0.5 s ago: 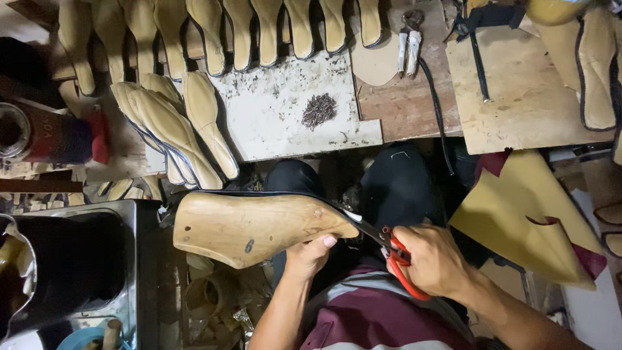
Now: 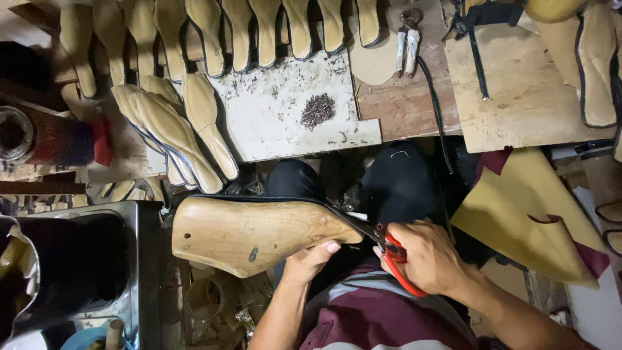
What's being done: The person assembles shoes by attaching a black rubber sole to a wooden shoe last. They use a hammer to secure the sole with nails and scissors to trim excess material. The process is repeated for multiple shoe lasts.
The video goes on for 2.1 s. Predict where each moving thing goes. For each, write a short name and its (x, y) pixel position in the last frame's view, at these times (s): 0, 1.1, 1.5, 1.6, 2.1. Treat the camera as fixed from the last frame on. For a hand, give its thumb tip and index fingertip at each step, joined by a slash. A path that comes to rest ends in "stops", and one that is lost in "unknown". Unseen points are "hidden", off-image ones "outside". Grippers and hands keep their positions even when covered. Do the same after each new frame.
wooden shoe last with black sole: (258, 232) (253, 211) (270, 206) (285, 203) (357, 186)
red-handled scissors: (387, 249) (381, 246) (465, 128) (483, 102) (493, 88)
left hand: (334, 247)/(329, 223) (317, 226)/(312, 200) (337, 222)/(331, 204) (346, 221)/(339, 206) (369, 194)/(361, 168)
right hand: (383, 254)/(398, 247) (371, 246)/(393, 245) (458, 140)/(478, 138) (476, 117)/(498, 113) (391, 214)/(375, 152)

